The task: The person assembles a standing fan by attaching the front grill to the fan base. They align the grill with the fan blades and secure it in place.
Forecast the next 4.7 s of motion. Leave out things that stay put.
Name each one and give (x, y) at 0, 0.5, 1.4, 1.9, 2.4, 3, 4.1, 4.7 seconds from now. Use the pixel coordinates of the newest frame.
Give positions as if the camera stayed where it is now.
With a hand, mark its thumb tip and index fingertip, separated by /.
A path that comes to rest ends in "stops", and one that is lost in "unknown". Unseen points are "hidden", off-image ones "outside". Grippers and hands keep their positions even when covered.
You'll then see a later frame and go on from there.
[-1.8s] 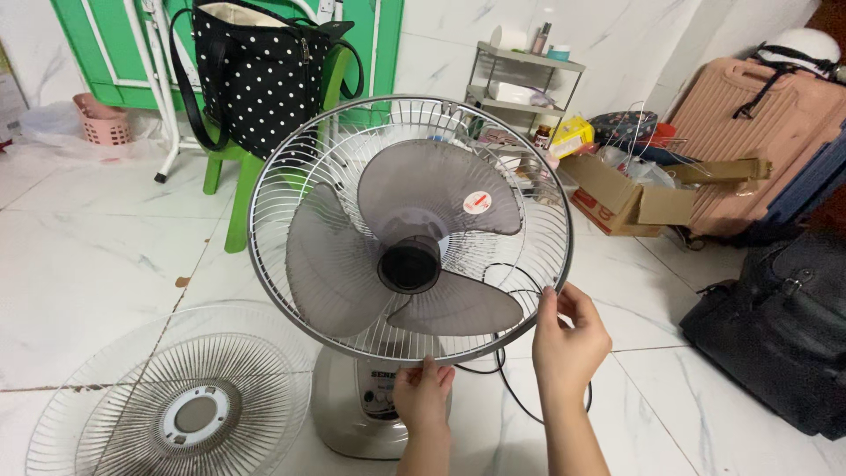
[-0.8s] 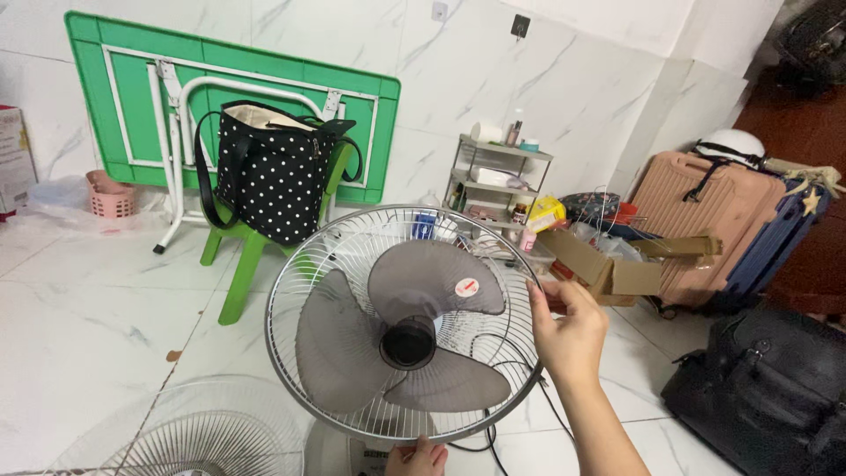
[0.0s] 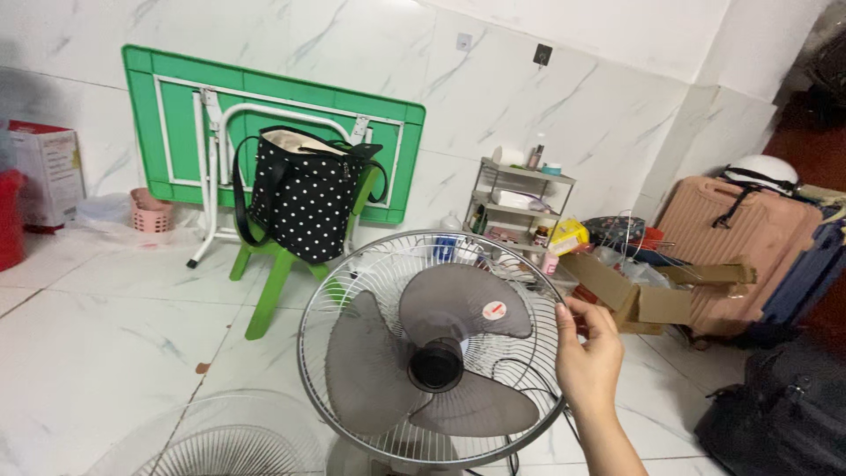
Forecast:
left hand: (457, 424)/(461, 432) (359, 353)/(350, 358) (353, 268)/(354, 264) (358, 269)/(361, 252) (310, 323)/(308, 318) (312, 331)/(308, 321) (315, 390)/(310, 379) (325, 415)/(321, 417)
right hand: (560, 308)/(565, 302) (567, 302)/(569, 300) (568, 307)/(568, 305) (569, 306)/(570, 301) (568, 307)/(570, 295) (569, 308)/(569, 295) (565, 388)/(575, 364) (488, 455)/(489, 441)

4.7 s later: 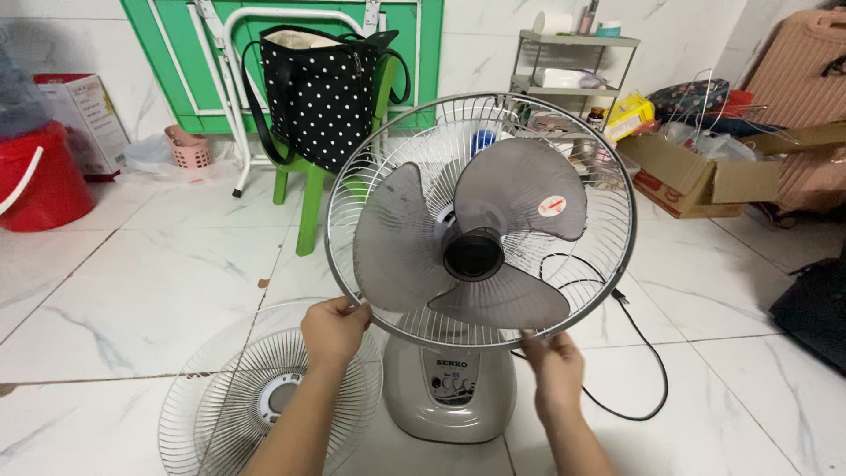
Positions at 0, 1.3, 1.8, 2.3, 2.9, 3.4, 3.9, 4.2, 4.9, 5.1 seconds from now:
left hand: (366, 306)/(364, 309) (436, 336)/(438, 340) (444, 338)/(443, 348) (530, 331)/(527, 333) (538, 329)/(533, 329) (566, 301)/(566, 302) (593, 299)/(608, 303) (629, 303)/(626, 303) (610, 270)/(610, 267) (603, 262)/(602, 259)
right hand: (530, 333)/(530, 321) (465, 343)/(478, 338) (486, 350)/(495, 344) (556, 328)/(558, 333) (569, 308)/(573, 304) (596, 264)/(606, 259) (600, 263)/(608, 254) (606, 200)/(617, 181) (593, 170)/(602, 166) (592, 177)/(600, 171)

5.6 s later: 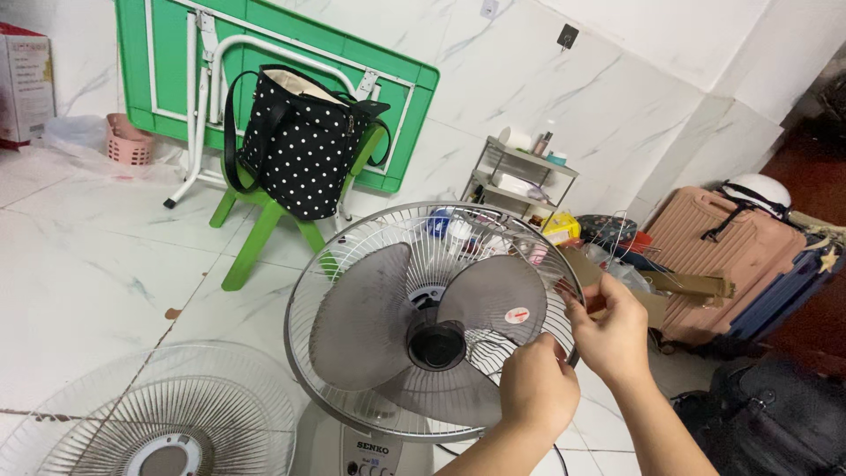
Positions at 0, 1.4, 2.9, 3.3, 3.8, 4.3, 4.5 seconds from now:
left hand: (563, 364)/(559, 362) (574, 390)/(575, 350) (481, 227)/(483, 205) (448, 207)/(456, 203) (444, 212)/(454, 205) (488, 212)/(489, 208) (481, 213)/(491, 207)
right hand: (567, 297)/(581, 302) (555, 266)/(561, 252) (518, 225)/(526, 216) stops

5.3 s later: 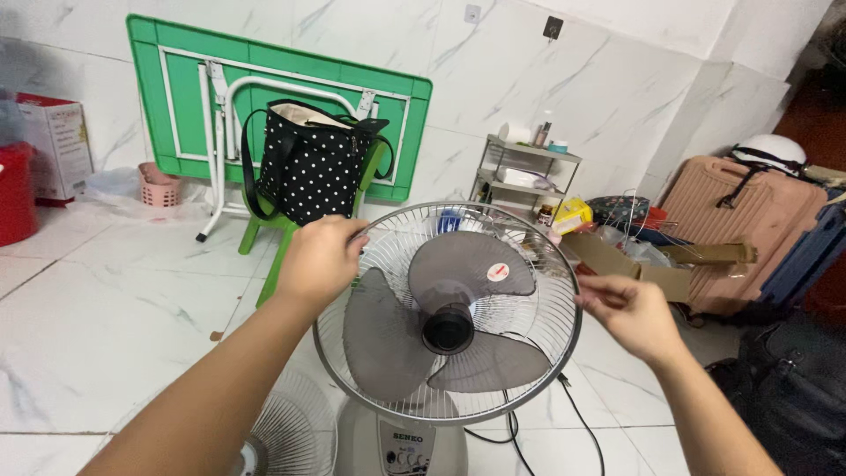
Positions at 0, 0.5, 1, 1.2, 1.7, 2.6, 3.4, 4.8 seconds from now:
white wire front fan grill: (280, 436) (280, 436) (280, 436) (280, 436) (280, 436) (280, 436) (280, 436) (166, 416)
left hand: (365, 238)/(366, 225) (354, 248)/(356, 236) (350, 247)/(354, 237) (348, 246)/(353, 234) (347, 253)/(352, 241) (315, 298)/(312, 281) (284, 397)/(276, 374) (48, 340)/(64, 344)
right hand: (580, 299)/(579, 281) (569, 280)/(576, 272) (563, 274)/(574, 277) (563, 272)/(574, 277) (554, 262)/(565, 268) (569, 309)/(579, 299) (564, 374)/(595, 344) (494, 454)/(533, 417)

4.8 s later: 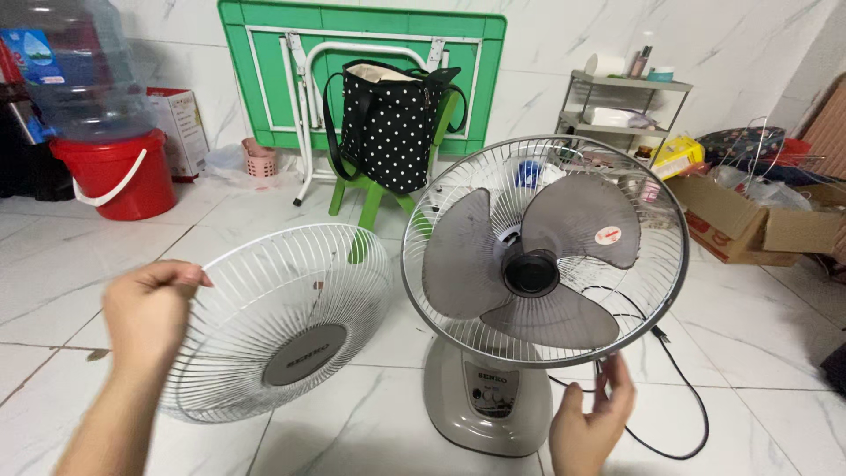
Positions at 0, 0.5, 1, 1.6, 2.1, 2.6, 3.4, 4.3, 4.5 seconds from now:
white wire front fan grill: (280, 328) (266, 326) (505, 300) (519, 286) (515, 286) (516, 278) (516, 283) (505, 281) (514, 281)
left hand: (191, 274)/(202, 278) (124, 223)/(141, 238) (428, 175)/(430, 168) (483, 237)/(439, 150) (487, 221)/(444, 155) (522, 215)/(499, 152) (555, 239)/(554, 133) (447, 244)/(407, 201) (454, 259)/(408, 205)
right hand: (574, 387)/(618, 353) (461, 384)/(509, 305) (634, 321)/(682, 279) (634, 292)/(678, 263) (633, 292)/(676, 266) (639, 290)/(675, 270) (654, 293)/(677, 273) (658, 279)/(666, 268) (673, 282)/(668, 271)

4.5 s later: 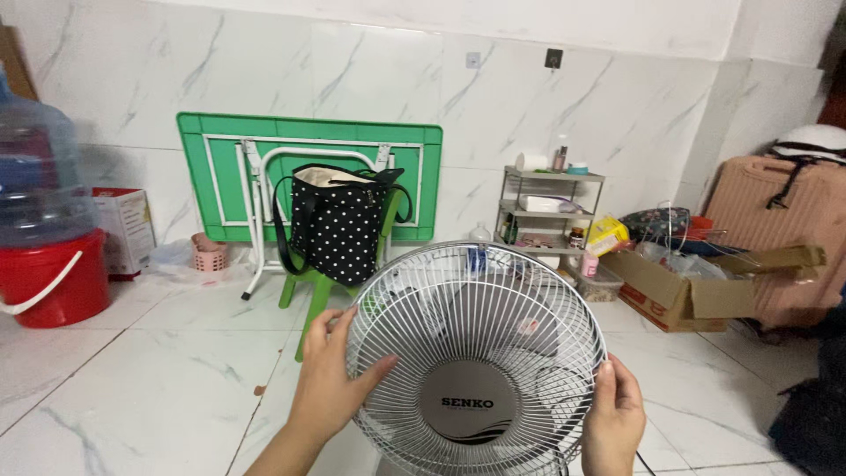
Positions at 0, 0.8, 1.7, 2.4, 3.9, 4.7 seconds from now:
white wire front fan grill: (471, 370) (472, 375) (481, 371) (476, 372) (462, 390) (466, 385)
left hand: (395, 361)/(351, 307) (436, 368)/(350, 310) (437, 362)/(355, 311) (429, 363)/(354, 307) (550, 337)/(514, 257) (451, 296)/(423, 266)
right hand: (609, 368)/(604, 356) (598, 367)/(596, 361) (599, 360)/(606, 350) (575, 369)/(600, 351) (534, 419)/(598, 392) (548, 432)/(586, 412)

